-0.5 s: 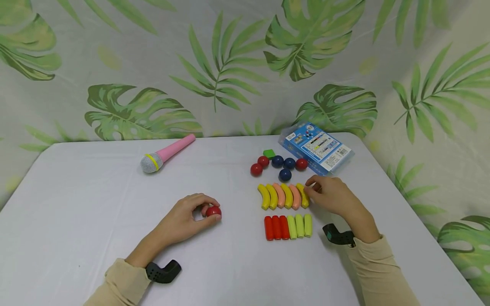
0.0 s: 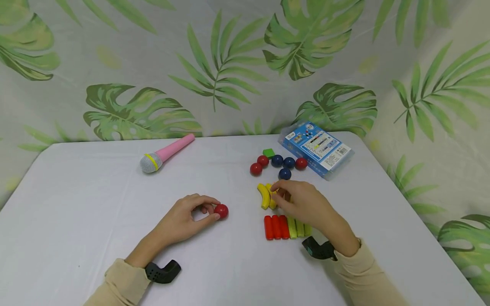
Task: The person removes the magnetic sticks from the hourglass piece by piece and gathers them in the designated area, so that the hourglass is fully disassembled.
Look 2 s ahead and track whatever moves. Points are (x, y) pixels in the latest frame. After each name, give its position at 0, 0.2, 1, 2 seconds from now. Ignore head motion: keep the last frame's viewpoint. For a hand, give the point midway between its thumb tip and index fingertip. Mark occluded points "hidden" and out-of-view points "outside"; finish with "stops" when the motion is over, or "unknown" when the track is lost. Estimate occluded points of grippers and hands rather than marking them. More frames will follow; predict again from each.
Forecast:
red magnetic ball: (221, 211) (224, 214) (238, 220) hidden
right hand: (275, 195) (257, 207) (239, 220) unknown

